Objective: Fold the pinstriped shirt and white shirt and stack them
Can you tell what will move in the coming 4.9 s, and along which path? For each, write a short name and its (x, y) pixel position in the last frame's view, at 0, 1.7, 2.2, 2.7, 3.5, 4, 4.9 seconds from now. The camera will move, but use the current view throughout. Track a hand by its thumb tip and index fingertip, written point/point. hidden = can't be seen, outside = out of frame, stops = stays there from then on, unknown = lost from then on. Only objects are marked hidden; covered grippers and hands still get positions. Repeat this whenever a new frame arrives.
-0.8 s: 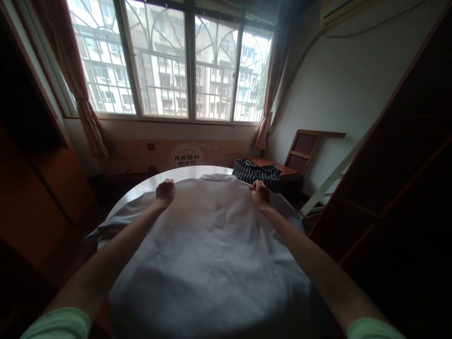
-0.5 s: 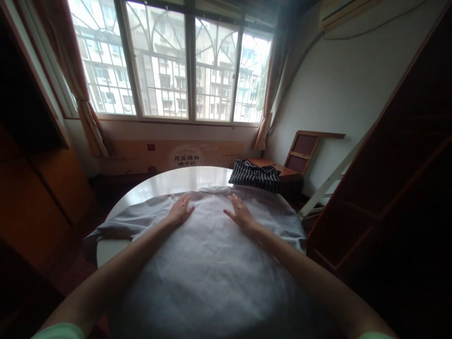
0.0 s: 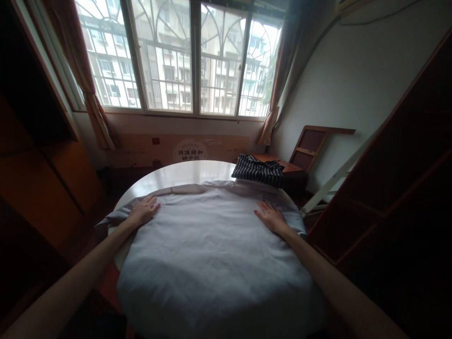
left hand: (160, 205)/(158, 200) (171, 222)/(183, 213) (169, 224)/(181, 212) (155, 223)/(161, 219) (146, 220)/(151, 217) (146, 220)/(151, 217) (169, 192)/(167, 199)
right hand: (256, 211)/(258, 204) (260, 189)/(259, 190) (267, 184)/(269, 187) (323, 222)/(320, 222) (279, 235)/(288, 238) (292, 265)/(290, 259) (273, 280)/(281, 276)

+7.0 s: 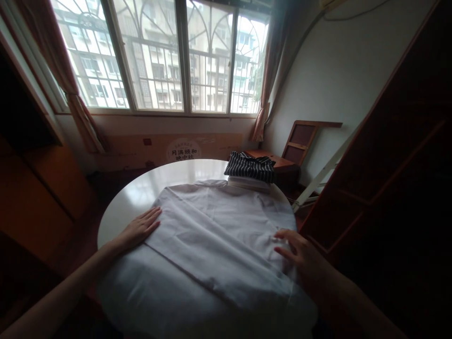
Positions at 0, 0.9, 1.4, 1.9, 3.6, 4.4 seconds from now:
white shirt: (210, 247) (210, 248) hidden hidden (209, 252) (202, 253)
left hand: (159, 223)/(163, 212) (141, 217)/(141, 216) (155, 228)/(157, 216) (160, 207)/(165, 201) (140, 257)/(142, 239) (195, 198)/(196, 193)
right hand: (275, 247)/(273, 239) (256, 252)/(263, 255) unknown

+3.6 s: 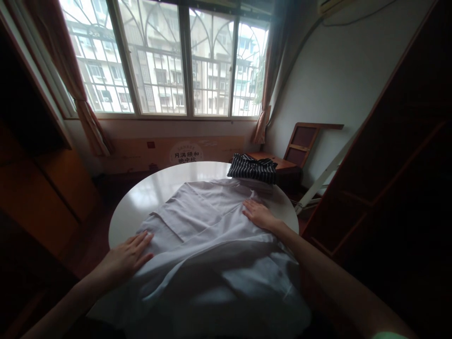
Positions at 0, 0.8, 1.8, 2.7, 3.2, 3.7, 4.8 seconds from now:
white shirt: (215, 249) (209, 249) (206, 244) (203, 246) (206, 246) (205, 245) (200, 226)
left hand: (150, 252)/(152, 235) (200, 198)/(202, 193) (188, 196)/(189, 191) (181, 197)/(182, 197) (171, 190)/(163, 179) unknown
right hand: (243, 211)/(243, 203) (264, 248)/(272, 253) (245, 204)/(245, 198) (236, 238)/(241, 238) (241, 248)/(240, 243) (246, 251)/(250, 250) (245, 242)/(248, 238)

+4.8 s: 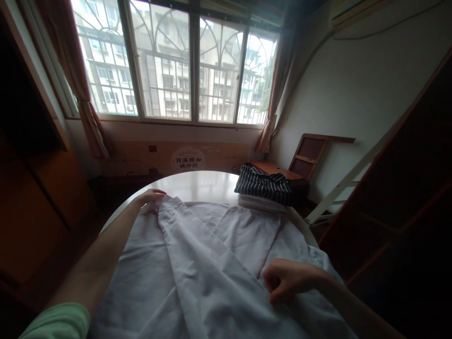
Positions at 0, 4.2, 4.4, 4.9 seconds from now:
white shirt: (208, 268) (222, 299) (225, 285) (202, 266)
left hand: (166, 196)/(165, 195) (109, 257)/(112, 253) (132, 253)/(133, 255) (100, 256)/(99, 260)
right hand: (275, 305)/(276, 298) (353, 310)/(363, 315) (329, 294)/(337, 297) (285, 253)/(288, 252)

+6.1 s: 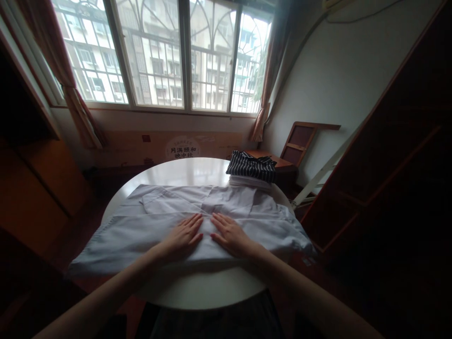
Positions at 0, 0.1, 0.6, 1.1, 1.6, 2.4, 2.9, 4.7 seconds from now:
white shirt: (198, 226) (198, 226) (202, 236) (201, 236) (200, 234) (191, 234) (193, 232) (203, 231)
left hand: (203, 235)/(205, 220) (191, 234)/(193, 218) unknown
right hand: (212, 235)/(210, 219) (221, 235)/(217, 218) (281, 221)/(280, 221) (245, 200)/(247, 193) (250, 192)/(242, 186) (273, 210)/(266, 212) (282, 216)/(280, 215) (279, 188)/(275, 188)

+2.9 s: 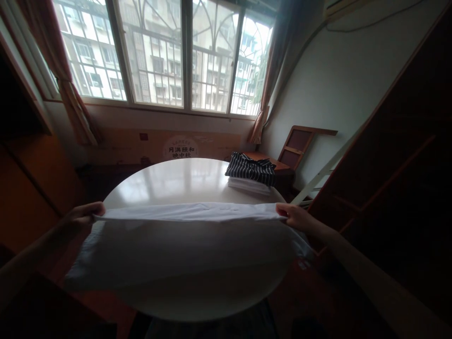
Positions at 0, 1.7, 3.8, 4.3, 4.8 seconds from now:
white shirt: (191, 237) (201, 237) hidden (233, 233) (233, 234)
left hand: (97, 220)/(95, 229) (138, 203)/(140, 201) unknown
right hand: (283, 222)/(281, 221) (280, 193)/(276, 192) unknown

